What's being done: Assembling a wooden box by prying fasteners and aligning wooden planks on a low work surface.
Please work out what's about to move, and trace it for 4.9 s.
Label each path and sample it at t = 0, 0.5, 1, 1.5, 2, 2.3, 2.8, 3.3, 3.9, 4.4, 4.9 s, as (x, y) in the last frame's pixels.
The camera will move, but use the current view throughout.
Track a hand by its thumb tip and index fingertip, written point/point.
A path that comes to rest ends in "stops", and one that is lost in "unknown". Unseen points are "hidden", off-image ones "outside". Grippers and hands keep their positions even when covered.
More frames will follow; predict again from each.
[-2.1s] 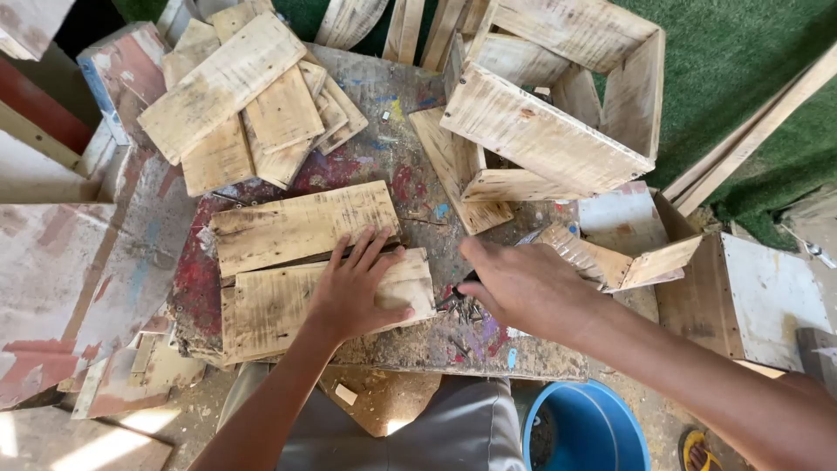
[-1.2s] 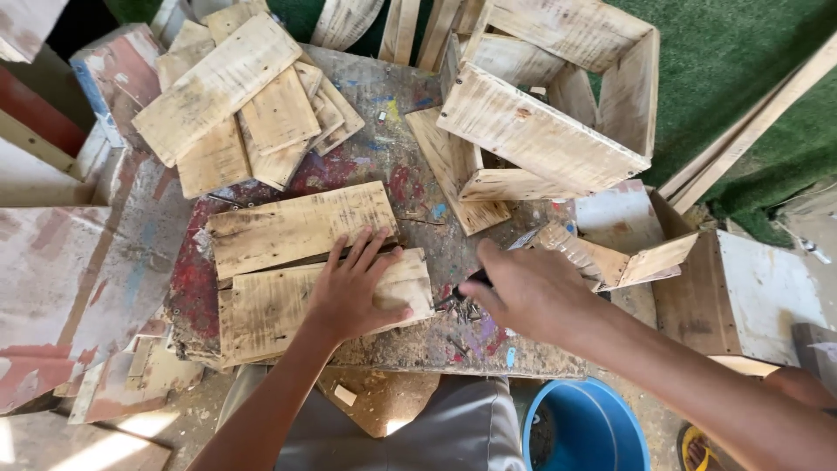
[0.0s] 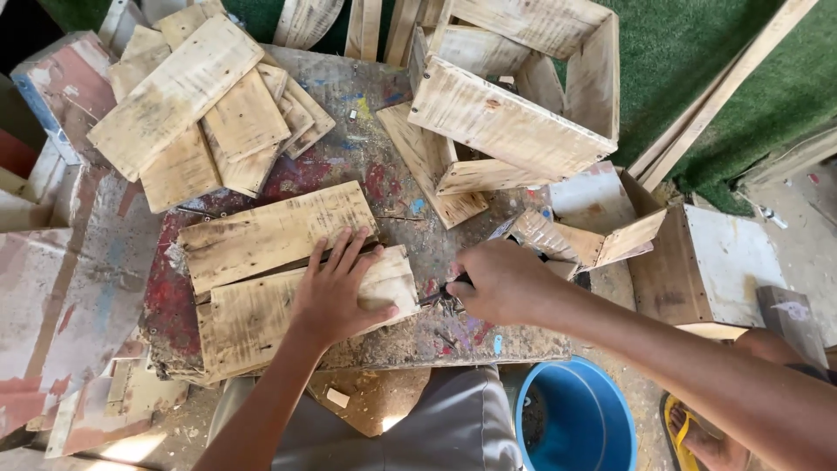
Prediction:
black-handled screwdriver: (451, 287) (440, 289) (429, 292) (448, 281) (437, 297) (449, 281) (438, 292) (434, 293) (439, 294) (445, 277) (446, 277)
right hand: (457, 292)/(471, 289) (467, 284)/(469, 286) (475, 275)/(433, 270) (468, 283)/(473, 277) (464, 293)/(456, 284) (466, 274)/(460, 258) (468, 282)/(452, 271) (446, 286)/(437, 268) (447, 296)/(449, 275) (441, 263)/(458, 250) (463, 281)/(450, 282)

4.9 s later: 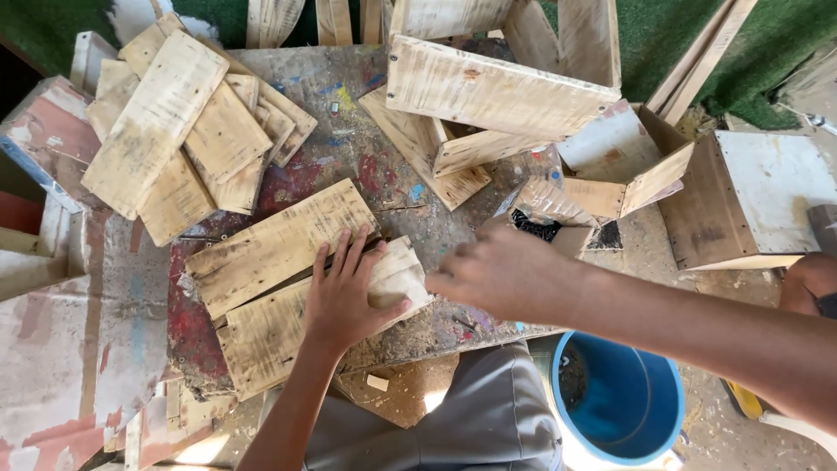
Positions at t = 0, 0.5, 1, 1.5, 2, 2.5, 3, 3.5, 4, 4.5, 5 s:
black-handled screwdriver: (448, 274) (449, 274) (437, 269) (435, 291) (520, 217) (622, 231) (623, 243) (631, 252) (627, 266) (621, 271) (618, 272)
long pale plank with two screws: (330, 311) (328, 313) (331, 309) (332, 311) (347, 311) (425, 349) (455, 385) (443, 370) (419, 377) stops
left hand: (407, 303)/(380, 249) (407, 300)/(379, 247) (409, 301)/(381, 243) (420, 322)/(387, 244) (405, 321)/(382, 241) (442, 352)/(472, 266) (496, 447)/(508, 274) (521, 415)/(501, 262) (504, 383)/(483, 271) (499, 392)/(484, 284) (502, 393)/(482, 286)
right hand: (466, 275)/(454, 277) (447, 286)/(465, 265) (434, 282)/(446, 252) (448, 280)/(436, 270) (540, 208)/(535, 215) (650, 230)/(643, 226) (656, 242)/(646, 237) (663, 249)/(653, 243) (654, 262)/(647, 260) (644, 269)/(639, 265) (641, 270)/(636, 266)

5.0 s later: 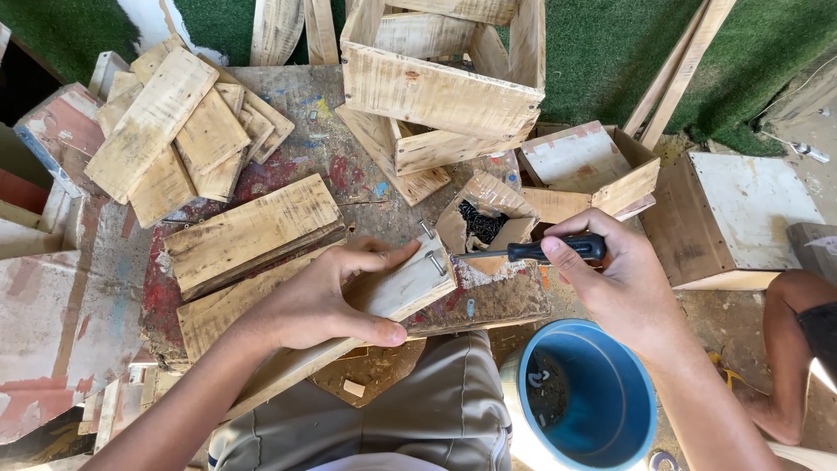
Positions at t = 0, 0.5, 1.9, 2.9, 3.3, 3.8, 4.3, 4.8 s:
black-handled screwdriver: (527, 251) (528, 253) (510, 276) (505, 282) (501, 298) (463, 315) (368, 307) (357, 286)
long pale plank with two screws: (340, 332) (337, 335) (300, 285) (297, 290) (301, 287) (309, 295) (116, 385) outside
short brownish plank: (246, 306) (246, 306) (246, 306) (246, 306) (246, 306) (246, 306) (246, 306) (173, 328)
left hand: (403, 346)/(412, 264) (392, 331)/(415, 258) (362, 312)/(349, 226) (361, 311)/(349, 230) (355, 314)/(355, 227) (346, 328)/(332, 245) (163, 393)/(119, 309) outside/(80, 409)
right hand: (545, 248)/(544, 246) (545, 252)/(542, 246) (533, 274)/(528, 269) (524, 280)/(519, 276) (513, 301)/(509, 289) (444, 306)/(445, 320) (348, 337)/(342, 262) (355, 338)/(328, 270)

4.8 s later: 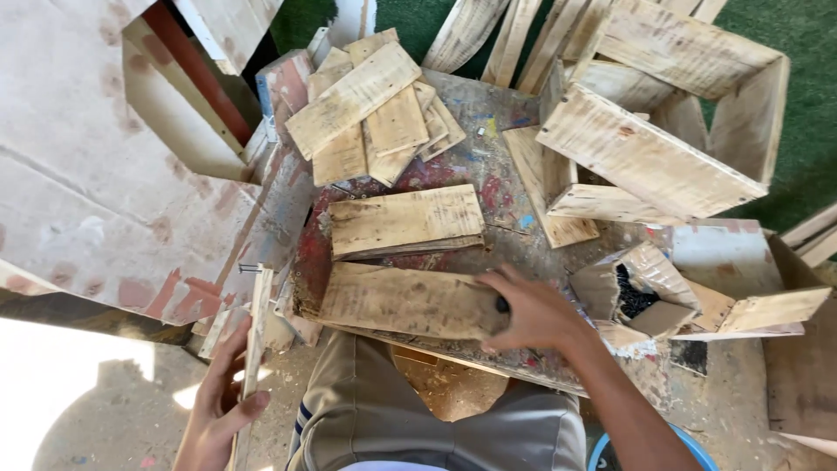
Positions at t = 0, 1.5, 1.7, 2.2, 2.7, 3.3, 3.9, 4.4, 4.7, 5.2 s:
black-handled screwdriver: (502, 305) (619, 397) (624, 404) (636, 398) (623, 388) (551, 328) (530, 314) (529, 283) (551, 297) (551, 297)
long pale plank with two screws: (250, 379) (390, 337) (395, 321) (407, 330) (411, 334) (360, 308) (342, 315) (339, 319) (366, 321) (361, 334)
short brownish plank: (412, 302) (562, 322) (563, 322) (562, 319) (549, 317) (519, 224) (491, 251) (488, 264) (490, 267) (493, 260)
left hand: (271, 406)/(255, 323) (414, 321)/(412, 287) (424, 299)/(424, 269) (435, 313)/(435, 282) (441, 314)/(445, 287) (363, 294)/(375, 255) (346, 294)/(357, 258) (341, 298)/(350, 261) (360, 307)/(378, 278) (357, 315)/(377, 286)
right hand: (487, 354)/(476, 278) (600, 386)/(611, 369) (606, 385)/(614, 373) (622, 381)/(630, 366) (602, 373)/(615, 370) (516, 308)/(517, 303) (498, 305)/(512, 315) (503, 290)/(530, 255) (485, 326)/(492, 318) (450, 298)/(514, 249)

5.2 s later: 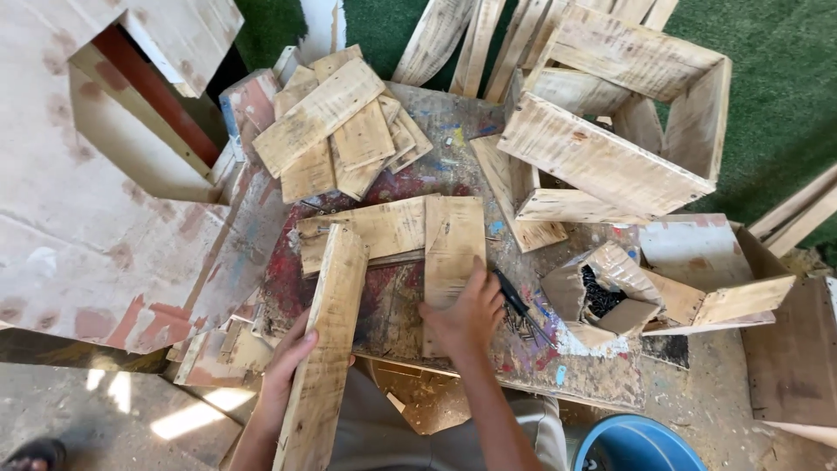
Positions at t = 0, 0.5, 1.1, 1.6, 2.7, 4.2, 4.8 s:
long pale plank with two screws: (322, 353) (323, 368) (345, 374) (346, 378) (339, 381) (305, 295) (319, 311)
short brownish plank: (455, 268) (485, 327) (467, 329) (465, 327) (468, 316) (454, 272) (482, 322)
left hand: (314, 334)/(338, 304) (334, 346)/(344, 308) (366, 357)/(371, 321) (367, 359)/(375, 326) (358, 360)/(374, 329) (313, 339)/(373, 243) (343, 375)/(418, 286)
right hand: (417, 310)/(477, 256) (497, 354)/(491, 324) (497, 358)/(488, 326) (497, 356)/(487, 323) (501, 347)/(490, 315) (452, 298)/(471, 288) (452, 327)/(477, 314)

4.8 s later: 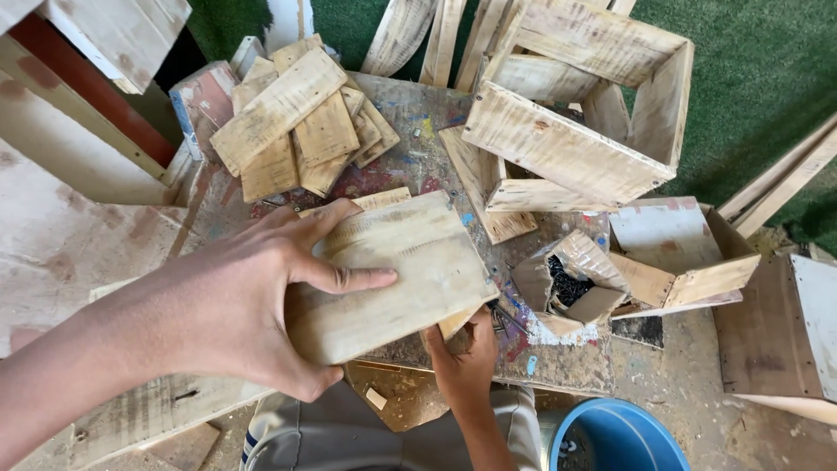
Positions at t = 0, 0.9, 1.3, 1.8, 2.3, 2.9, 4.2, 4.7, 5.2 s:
black-handled screwdriver: (510, 318) (510, 318) (510, 318) (510, 318) (510, 318) (510, 318) (510, 318) (510, 318) (491, 306)
long pale plank with two screws: (281, 323) (288, 360) (288, 348) (276, 348) (274, 349) (274, 352) (281, 338) (293, 325) (297, 323)
short brownish plank: (458, 322) (426, 318) (419, 330) (415, 324) (414, 326) (413, 323) hidden hidden hidden
left hand: (309, 387)/(384, 291) (273, 463)/(326, 389) (251, 454)/(329, 370) (251, 435)/(313, 360) (247, 438)/(311, 364) (246, 446)/(310, 364) (255, 442)/(354, 346) (256, 430)/(357, 334) (268, 417)/(376, 329)
right hand: (429, 327)/(454, 313) (418, 353)/(440, 350) (419, 358)/(434, 361) (416, 357)/(434, 357) (415, 355)/(432, 363) (414, 356)/(430, 357) (419, 353)/(440, 345) (433, 350)/(449, 341) (501, 303)/(501, 302)

